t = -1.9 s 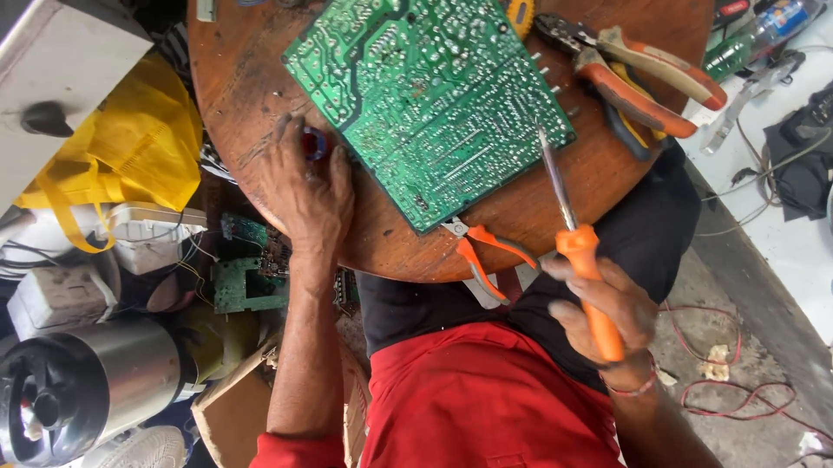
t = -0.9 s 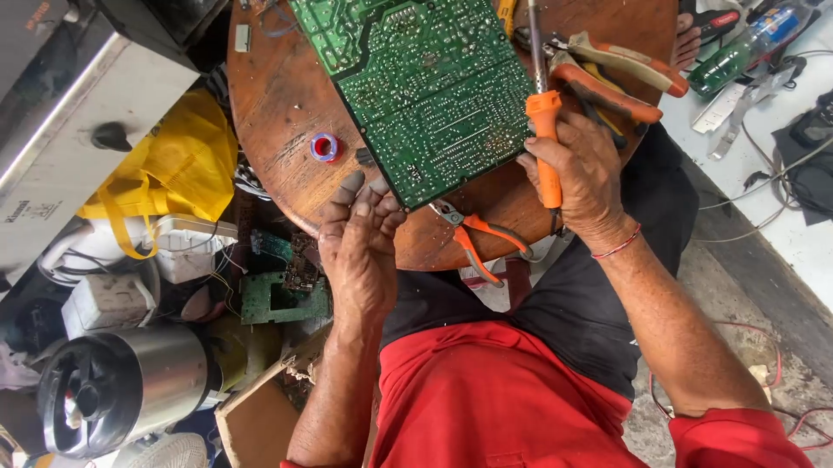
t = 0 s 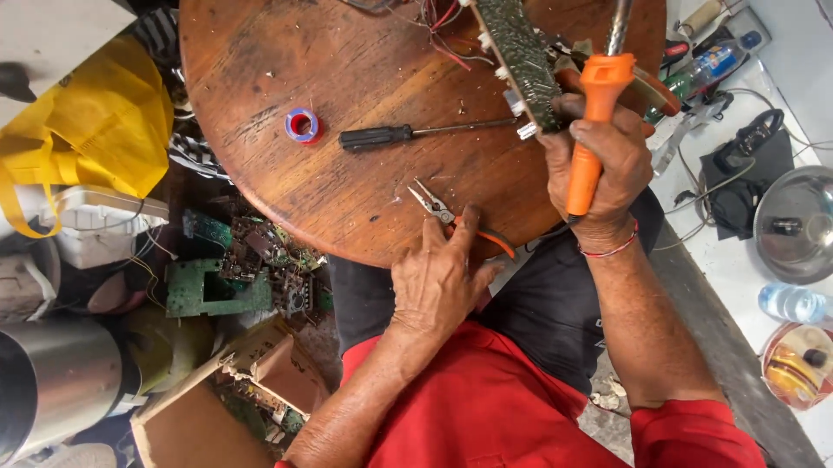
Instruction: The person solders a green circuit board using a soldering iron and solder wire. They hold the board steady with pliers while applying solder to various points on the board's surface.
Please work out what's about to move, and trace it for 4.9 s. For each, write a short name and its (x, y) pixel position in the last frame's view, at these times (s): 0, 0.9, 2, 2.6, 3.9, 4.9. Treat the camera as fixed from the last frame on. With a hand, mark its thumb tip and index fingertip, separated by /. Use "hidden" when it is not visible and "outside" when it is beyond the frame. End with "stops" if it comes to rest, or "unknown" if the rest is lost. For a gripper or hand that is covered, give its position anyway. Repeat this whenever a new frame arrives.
orange-handled soldering iron: (607, 73) (612, 66) (564, 88) (562, 88) (545, 107) (457, 166)
large green circuit board: (510, 39) (521, 34) (482, 48) (482, 49) (469, 64) (412, 82)
orange-handled needle-nose pliers: (454, 224) (426, 301) (441, 245) (435, 238) (484, 237) (430, 246)
left hand: (501, 266)/(472, 202) (430, 310)/(439, 296) (454, 272)/(477, 271) (466, 268)/(464, 276) (499, 300)/(513, 298) (442, 278)/(445, 265)
right hand: (544, 126)/(579, 125) (559, 128)/(591, 125) (519, 154)/(550, 143) (517, 154)/(548, 140) (504, 169)/(533, 156) (449, 208)/(448, 204)

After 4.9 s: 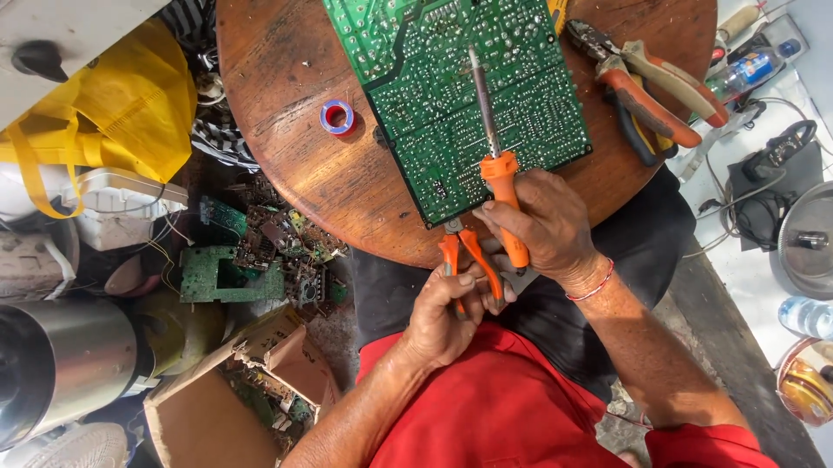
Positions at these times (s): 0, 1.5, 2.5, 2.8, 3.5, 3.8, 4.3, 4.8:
orange-handled soldering iron: (498, 168) (485, 312) (508, 278) (498, 286) (485, 296) (504, 270) (498, 275) (497, 275)
large green circuit board: (456, 78) (433, 111) stops
orange-handled needle-nose pliers: (461, 247) (429, 274) (428, 277) (425, 274) stops
left hand: (473, 281)/(476, 268) (450, 288)/(462, 292) (453, 299)/(461, 286) (444, 293)/(456, 285) (443, 294)/(455, 289) (454, 290)/(462, 284) stops
right hand: (487, 211)/(487, 207) (492, 354)/(495, 327) (546, 305)/(530, 280) (522, 325)/(517, 291) (490, 337)/(493, 309) (542, 294)/(525, 269) (524, 311)/(515, 281) (531, 303)/(516, 278)

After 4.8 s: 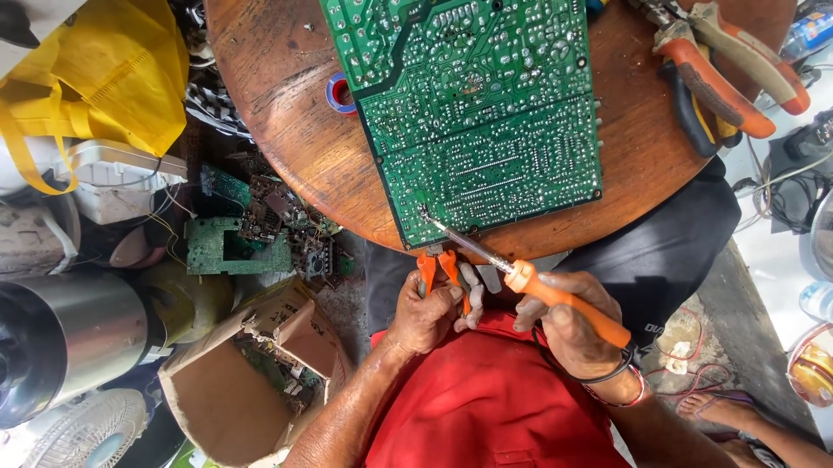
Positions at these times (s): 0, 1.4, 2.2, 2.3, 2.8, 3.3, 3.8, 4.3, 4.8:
orange-handled soldering iron: (522, 277) (527, 294) (512, 304) (512, 304) (500, 303) (518, 288) (511, 288) (505, 288) (494, 298)
right hand: (559, 311)/(543, 281) (547, 343)/(554, 306) (522, 345)/(528, 318) (522, 344)/(527, 318) (499, 343)/(507, 321) (536, 328)/(537, 299) (525, 324)/(527, 302) (516, 327)/(521, 304) (493, 334)/(499, 314)

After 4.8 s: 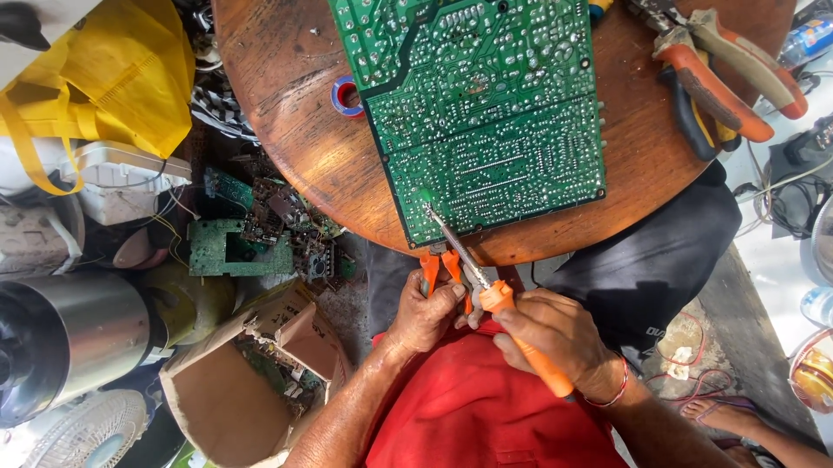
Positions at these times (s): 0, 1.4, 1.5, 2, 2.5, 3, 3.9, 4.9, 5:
orange-handled soldering iron: (496, 299) (488, 297) (489, 296) (487, 294) (495, 293) (481, 298) (521, 287) (544, 246) (536, 252)
orange-handled needle-nose pliers: (441, 265) (441, 262) (442, 262) (441, 260) (443, 258) (444, 259) (460, 260) stops
left hand: (464, 286)/(476, 290) (457, 267)/(477, 292) (458, 270)/(475, 282) (455, 267)/(476, 286) (459, 265)/(481, 278) (459, 265)/(472, 277) (457, 257)/(500, 296) (441, 259)/(483, 275) (441, 259)/(484, 275)
right hand: (495, 335)/(501, 315) (487, 328)/(492, 315) (487, 328)/(489, 315) (483, 322)/(488, 313) (497, 332)/(501, 315) (471, 330)/(477, 318) (541, 333)/(542, 301) (589, 259)/(569, 240) (580, 270)/(560, 253)

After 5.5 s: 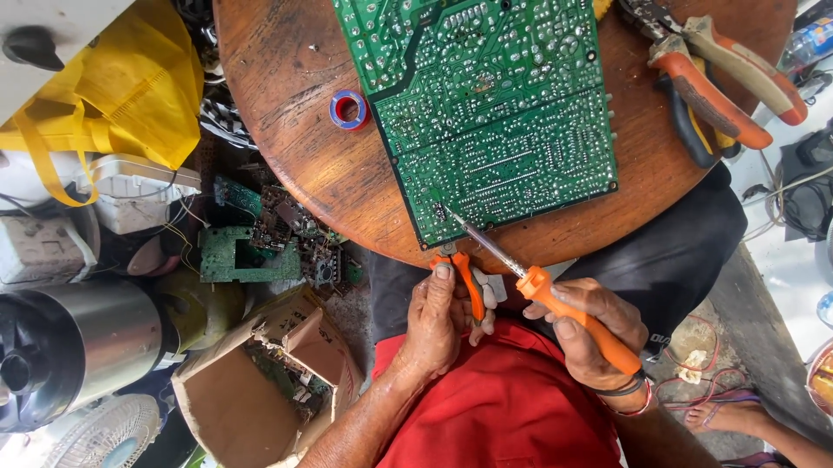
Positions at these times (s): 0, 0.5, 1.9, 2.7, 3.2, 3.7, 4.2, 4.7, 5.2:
orange-handled soldering iron: (534, 283) (518, 291) (517, 299) (518, 307) (516, 305) (514, 305) (523, 299) (527, 303) (527, 305)
left hand: (444, 264)/(491, 303) (445, 263)/(487, 299) (443, 262)/(490, 292) (443, 263)/(487, 292) (442, 261)/(487, 291) (443, 263)/(487, 289) (444, 263)/(489, 291) (449, 264)/(481, 289) (447, 268)/(475, 286)
right hand: (562, 319)/(558, 295) (533, 327)/(535, 304) (533, 342)/(536, 313) (530, 348)/(533, 322) (529, 347)/(532, 321) (527, 347)/(529, 318) (538, 337)/(538, 311) (547, 343)/(551, 315) (536, 341)/(539, 313)

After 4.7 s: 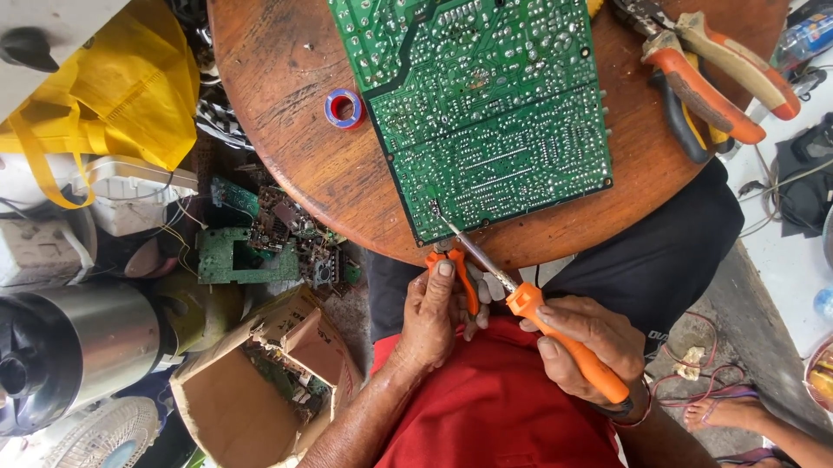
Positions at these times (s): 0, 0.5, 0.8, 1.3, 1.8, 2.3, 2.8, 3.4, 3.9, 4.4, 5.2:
orange-handled soldering iron: (525, 300) (525, 302) (521, 296) (525, 306) (512, 304) (509, 305) (511, 306) (500, 309) (534, 304) (504, 309) (630, 252)
left hand: (446, 262)/(479, 287) (444, 266)/(473, 284) (438, 263)/(473, 284) (419, 260)/(480, 275) (422, 257)/(488, 293) (427, 260)/(479, 277) (424, 258)/(484, 284) stops
right hand: (545, 340)/(548, 313) (534, 338)/(536, 310) (529, 333)/(534, 306) (536, 352)/(544, 322) (524, 343)/(528, 317) (516, 334)/(519, 320) (519, 342)/(519, 321) (505, 343)/(505, 323) (534, 341)/(543, 324) (511, 346)/(511, 326) (628, 301)/(652, 273)

